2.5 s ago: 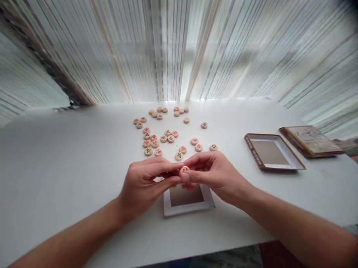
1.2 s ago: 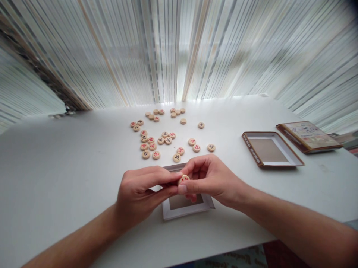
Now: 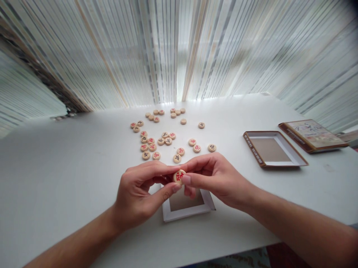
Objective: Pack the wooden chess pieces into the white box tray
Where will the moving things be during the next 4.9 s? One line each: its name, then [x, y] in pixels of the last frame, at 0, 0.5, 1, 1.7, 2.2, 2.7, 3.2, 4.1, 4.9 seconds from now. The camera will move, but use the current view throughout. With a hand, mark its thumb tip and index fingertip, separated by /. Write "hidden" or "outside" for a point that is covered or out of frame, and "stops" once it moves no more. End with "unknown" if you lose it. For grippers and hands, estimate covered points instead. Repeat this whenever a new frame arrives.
wooden chess piece with red 帥 character: [180, 177] [183, 178] [179, 178] [179, 173] [178, 171] [179, 171] [176, 168] [180, 172] [181, 175]
left hand: [178, 187]/[185, 169] [179, 185]/[189, 171] [182, 186]/[188, 170] [176, 178]/[182, 166] [175, 179]/[177, 168] [175, 178]/[178, 167] [182, 178]/[181, 162] [178, 179]/[182, 167] [184, 187]/[191, 175]
right hand: [180, 190]/[173, 175] [178, 199]/[183, 181] [177, 186]/[179, 184] [178, 191]/[174, 169] [178, 187]/[177, 169] [178, 177]/[174, 164] [180, 171]/[171, 162] [178, 178]/[174, 170] [175, 185]/[189, 183]

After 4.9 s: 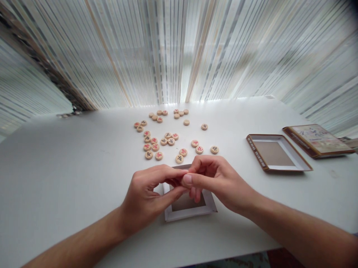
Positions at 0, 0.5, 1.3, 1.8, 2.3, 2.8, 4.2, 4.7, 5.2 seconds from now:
wooden chess piece with red 帥 character: [184, 176] [185, 178] [181, 173] [178, 178] [167, 178] [166, 175] stops
wooden chess piece with black character: [186, 122] [186, 122] [186, 122] [186, 122] [186, 122] [186, 122] [182, 124] [183, 128] [183, 133]
left hand: [186, 188]/[194, 176] [184, 186]/[188, 172] [182, 176]/[185, 169] [162, 157]/[163, 166] [162, 161]/[164, 173] [163, 162]/[163, 173] [125, 125]/[127, 124] [142, 122]/[146, 123] [143, 123]/[148, 123]
right hand: [179, 185]/[192, 183] [181, 196]/[185, 181] [183, 179]/[176, 171] [181, 183]/[176, 178] [170, 180]/[169, 180] [167, 175]/[168, 179] [177, 124]/[178, 119] [184, 125]/[182, 128] [181, 121]/[177, 120]

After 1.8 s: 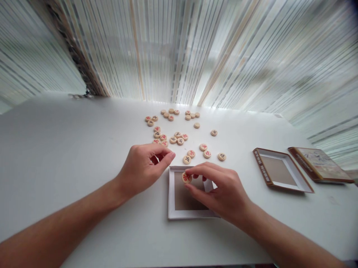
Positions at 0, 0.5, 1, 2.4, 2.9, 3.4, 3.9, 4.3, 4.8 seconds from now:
wooden chess piece with red 帥 character: [187, 177] [173, 176] [172, 173] stops
wooden chess piece with black character: [197, 125] [197, 125] [197, 125] [192, 126] [194, 130] [193, 134] stops
left hand: [174, 154]/[172, 162] [172, 158]/[171, 170] [173, 159]/[171, 170] [138, 116]/[140, 116] [155, 116]/[158, 118] [156, 117]/[160, 119] stops
right hand: [189, 182]/[186, 177] [176, 178]/[174, 178] [174, 173]/[173, 177] [187, 125]/[188, 120] [194, 127]/[191, 130] [192, 122]/[188, 121] [190, 121]/[185, 118] [188, 124]/[187, 125] [184, 124]/[184, 120]

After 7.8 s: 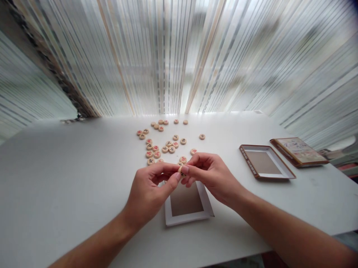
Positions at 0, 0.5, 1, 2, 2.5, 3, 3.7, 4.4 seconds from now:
left hand: [183, 174]/[186, 170] [179, 169]/[182, 161] [185, 176]/[185, 163] [186, 180]/[184, 165] [186, 184]/[190, 169] [185, 179]/[185, 164] [177, 173]/[180, 163] [181, 172]/[180, 161]
right hand: [180, 174]/[186, 173] [181, 172]/[179, 162] [180, 181]/[181, 169] [180, 182]/[181, 170] [181, 183]/[187, 176] [181, 177]/[177, 166] [179, 177]/[179, 166] [182, 170]/[177, 161]

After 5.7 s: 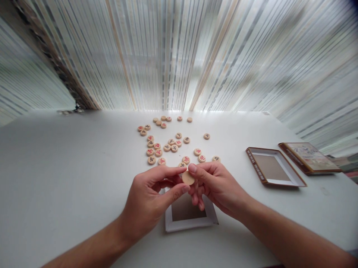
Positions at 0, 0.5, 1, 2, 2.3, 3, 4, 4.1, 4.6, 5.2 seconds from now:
wooden chess piece with black 將 character: [188, 177] [184, 174] [186, 176] [190, 180] [190, 179] [184, 173] [170, 182] stops
left hand: [189, 185]/[189, 170] [185, 181]/[186, 166] [189, 190]/[196, 177] [188, 190]/[196, 175] [187, 186]/[192, 171] [186, 176]/[189, 168] [168, 164]/[170, 171] [168, 164]/[170, 171] [167, 164]/[170, 171] [151, 147]/[152, 156]
right hand: [186, 166]/[188, 190] [186, 177]/[181, 178] [182, 187]/[191, 185] [184, 192]/[192, 186] [183, 197]/[187, 185] [185, 181]/[181, 171] [172, 184]/[169, 183] [172, 184]/[169, 183] [172, 183]/[169, 183] [211, 138]/[208, 139]

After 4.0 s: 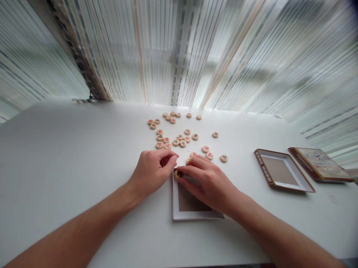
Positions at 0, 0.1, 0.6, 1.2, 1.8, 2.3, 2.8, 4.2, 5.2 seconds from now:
small wooden chess piece with red character: [189, 115] [189, 115] [189, 115] [189, 115] [189, 115] [189, 115] [187, 115] [190, 159] [191, 160]
left hand: [177, 157]/[179, 163] [177, 157]/[179, 163] [177, 157]/[179, 163] [162, 139]/[162, 148] [152, 134]/[143, 147] [155, 135]/[151, 147] [159, 140]/[158, 150] [188, 161]/[193, 159] [186, 162]/[196, 157]
right hand: [181, 176]/[178, 175] [181, 176]/[178, 175] [181, 175]/[177, 175] [221, 136]/[217, 137] [216, 139]/[213, 141] [211, 129]/[208, 129] [182, 118]/[183, 113] [190, 167]/[193, 164] [189, 166]/[192, 160]

